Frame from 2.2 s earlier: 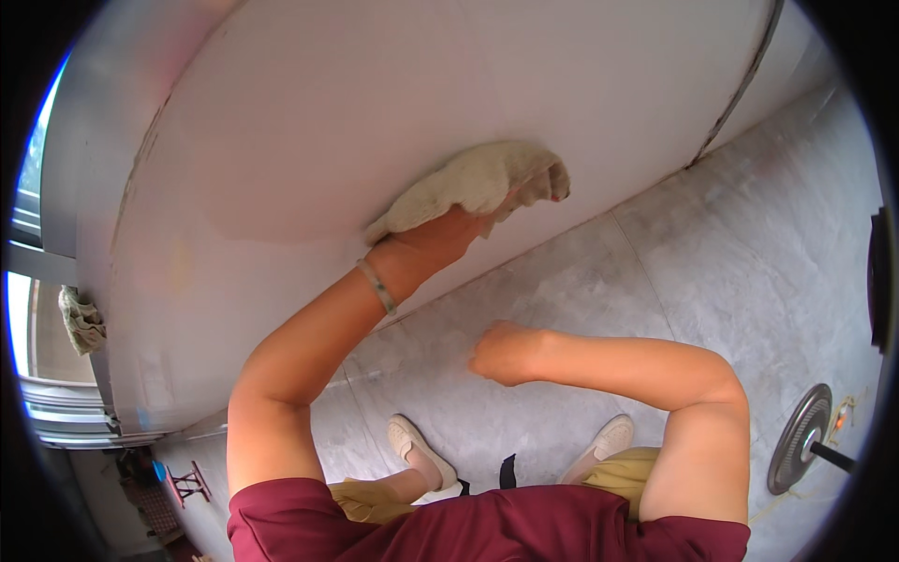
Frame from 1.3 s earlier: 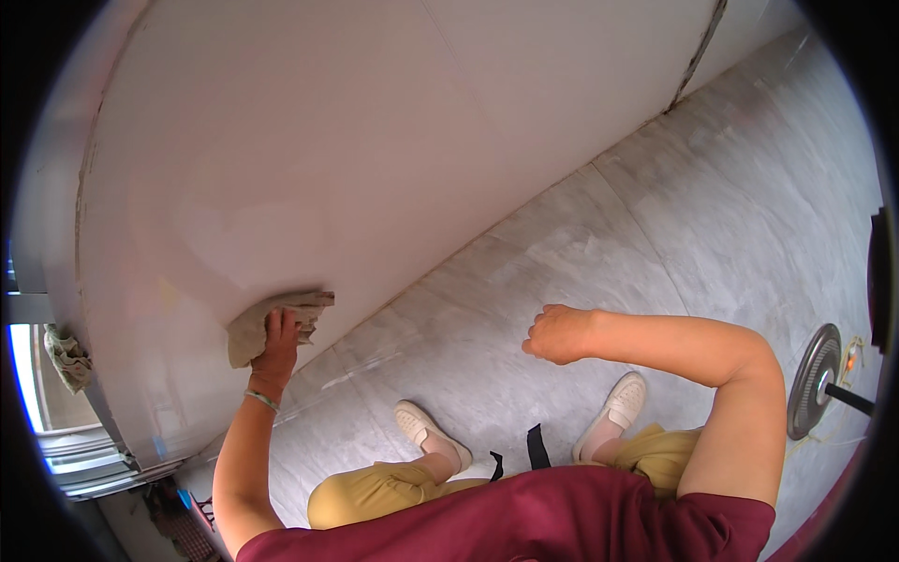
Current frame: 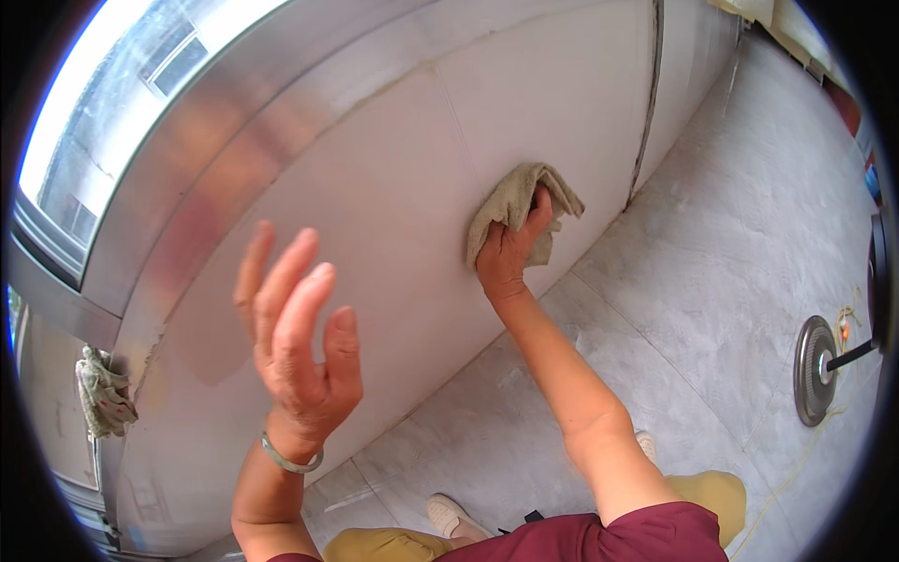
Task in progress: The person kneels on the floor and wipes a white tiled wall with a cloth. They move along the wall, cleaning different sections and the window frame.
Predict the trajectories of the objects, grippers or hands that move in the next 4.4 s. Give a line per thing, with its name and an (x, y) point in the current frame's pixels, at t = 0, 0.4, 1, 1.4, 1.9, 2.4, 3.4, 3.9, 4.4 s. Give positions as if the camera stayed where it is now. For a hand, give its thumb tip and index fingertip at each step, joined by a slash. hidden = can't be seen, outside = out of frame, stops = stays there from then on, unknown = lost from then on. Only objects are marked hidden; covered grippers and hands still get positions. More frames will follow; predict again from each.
olive-green wiping cloth: (520, 208) (370, 173) (526, 23) (624, 77) (609, 196) (593, 217) (613, 159) (481, 97) (522, 73)
left hand: (339, 304)/(332, 264) (164, 225)/(121, 178) (173, 246)/(118, 207) (186, 220)/(114, 204) unknown
right hand: (494, 216)/(515, 181) (296, 268)/(274, 214) (461, 48)/outside (602, 55)/(616, 41) (607, 183)/(595, 184) (604, 204)/(598, 213) (614, 148)/(603, 153) (433, 133)/(430, 82) (497, 64)/(486, 44)

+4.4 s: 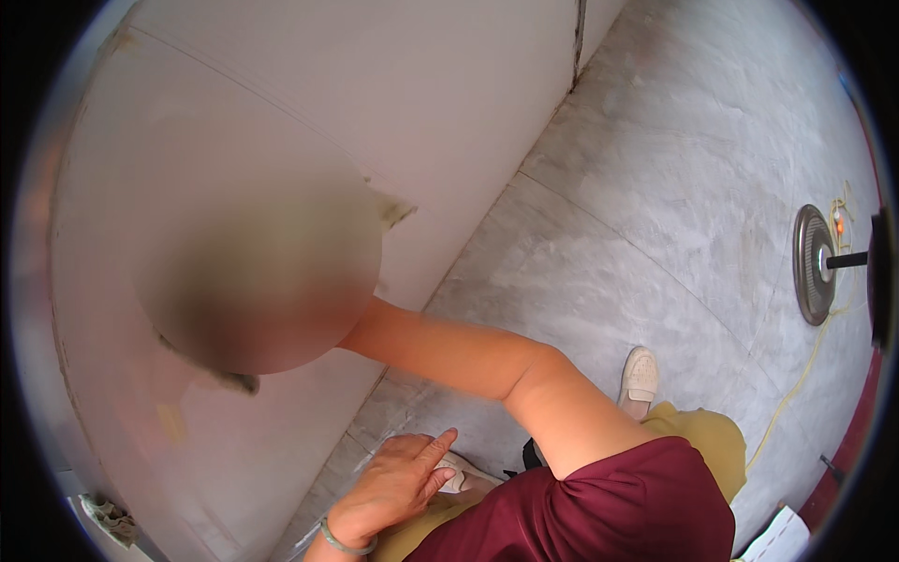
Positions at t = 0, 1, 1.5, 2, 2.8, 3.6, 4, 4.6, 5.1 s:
olive-green wiping cloth: (274, 274) (395, 357) (383, 351) (458, 188) (270, 415) (412, 65) (465, 139) (412, 236) (374, 303)
left hand: (453, 474)/(452, 436) (446, 489)/(443, 448) (449, 493)/(449, 449) (443, 497)/(452, 456) (475, 514)/(480, 475) (454, 482)/(456, 441) (435, 446)/(439, 400) (484, 253)/(470, 244) (407, 379)/(369, 322)
right hand: (247, 325)/(226, 287) (402, 351)/(397, 349) (399, 329)/(404, 330) (442, 169)/(466, 166) (298, 414)/(292, 413) (353, 87)/(391, 18) (449, 145)/(462, 132) (415, 285)/(416, 270) (366, 377)/(350, 356)

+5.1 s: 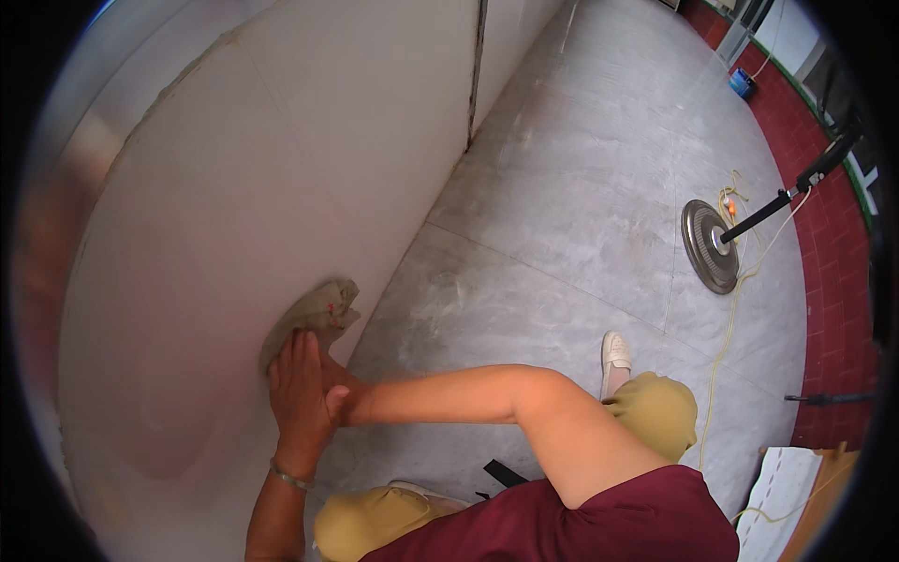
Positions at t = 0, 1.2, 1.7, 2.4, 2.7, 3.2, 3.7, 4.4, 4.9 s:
olive-green wiping cloth: (312, 320) (323, 112) (383, 47) (401, 32) (425, 17) (439, 13) (447, 13) (389, 96) (256, 303)
black pedestal fan: (784, 198) (784, 198) (782, 198) (774, 219) (776, 225) (787, 234) (789, 237) (796, 248) (798, 240)
left hand: (354, 383)/(309, 335) (308, 109)/(304, 59) (364, 37)/outside (389, 29)/outside (418, 6)/outside outside outside (371, 95)/(388, 60) (237, 309)/(222, 286)
right hand: (307, 403)/(290, 383) (729, 229)/(741, 241) (767, 208)/(771, 235) (758, 230)/(759, 231) (758, 240)/(761, 238) (763, 259)/(768, 251) (764, 269)/(769, 259) (767, 263)/(772, 259) (780, 238)/(788, 254)

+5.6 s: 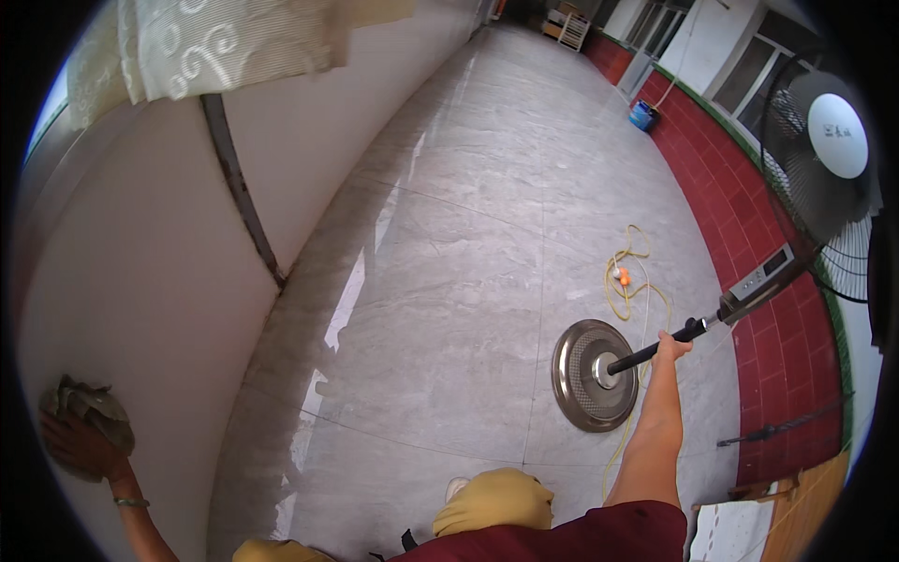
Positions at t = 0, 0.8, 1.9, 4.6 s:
olive-green wiping cloth: (88, 421) (155, 255) (79, 410) (120, 385)
black pedestal fan: (694, 329) (679, 341) (695, 335) (688, 348)
left hand: (73, 403)/(55, 393) (156, 263)/(164, 220) (67, 401)/(47, 385) (119, 387)/(119, 351)
right hand: (661, 333)/(687, 338) (603, 365)/(629, 354) (681, 320)/(684, 339) (681, 334)/(679, 349)

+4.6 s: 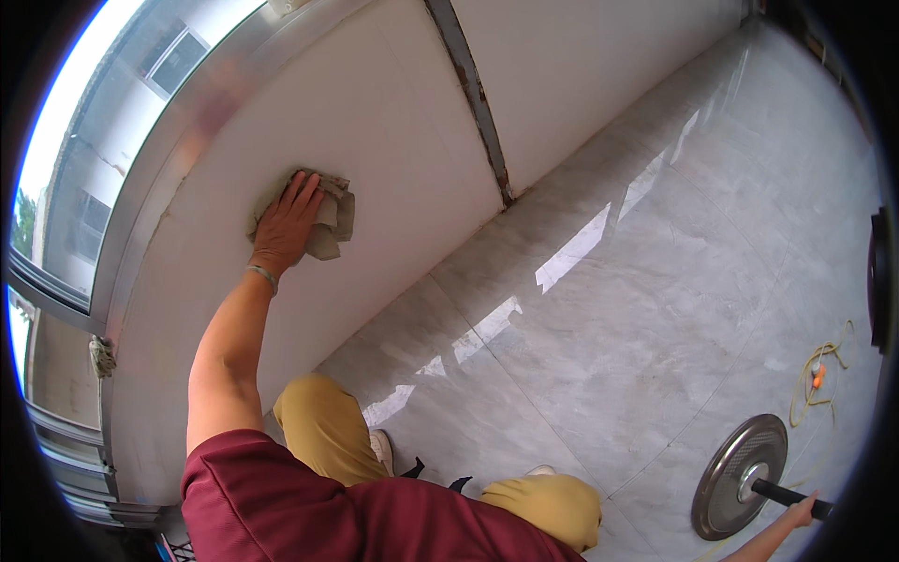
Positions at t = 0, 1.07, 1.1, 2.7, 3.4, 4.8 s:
olive-green wiping cloth: (306, 214) (275, 240) (274, 239) (291, 201) (194, 373) (398, 118)
left hand: (304, 215)/(318, 188) (264, 242)/(280, 213) (264, 241)/(281, 212) (279, 203)/(281, 166) (193, 353)/(173, 357) (421, 114)/(437, 86)

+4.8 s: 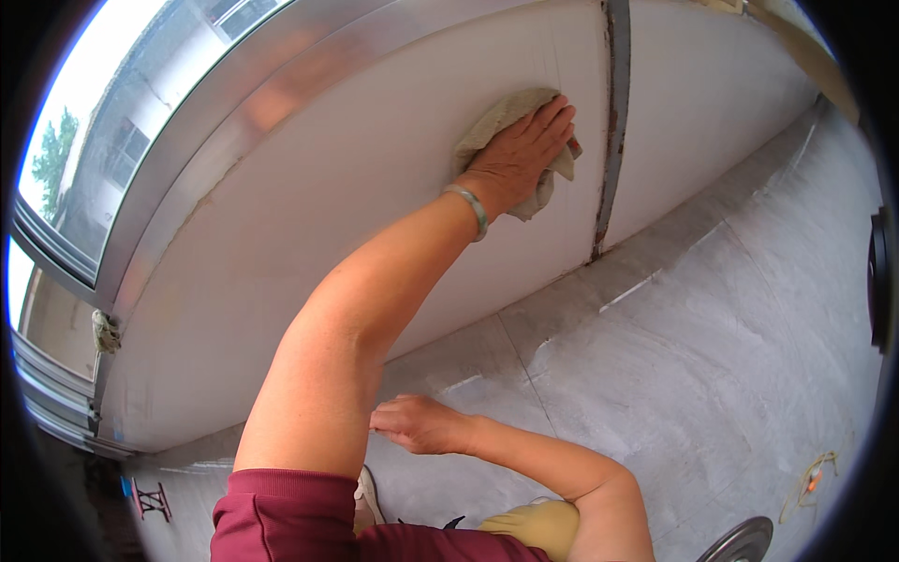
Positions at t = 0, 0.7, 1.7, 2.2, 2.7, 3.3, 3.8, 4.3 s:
olive-green wiping cloth: (514, 149) (338, 196) (173, 244) (185, 275) (307, 201) (262, 288) (161, 330) (150, 358)
left hand: (543, 152)/(569, 123) (330, 202)/(350, 159) (319, 484)/(319, 468) (342, 467)/(351, 445) (335, 469)/(343, 450) (326, 505)/(330, 483) (354, 515)/(352, 496) (364, 508)/(365, 497)
right hand: (382, 432)/(370, 431) (378, 378)/(363, 357) (180, 267)/(155, 262) (186, 282)/(163, 289) (310, 210)/(290, 189) (272, 289)/(245, 288) (167, 333)/(153, 337) (157, 356)/(143, 364)

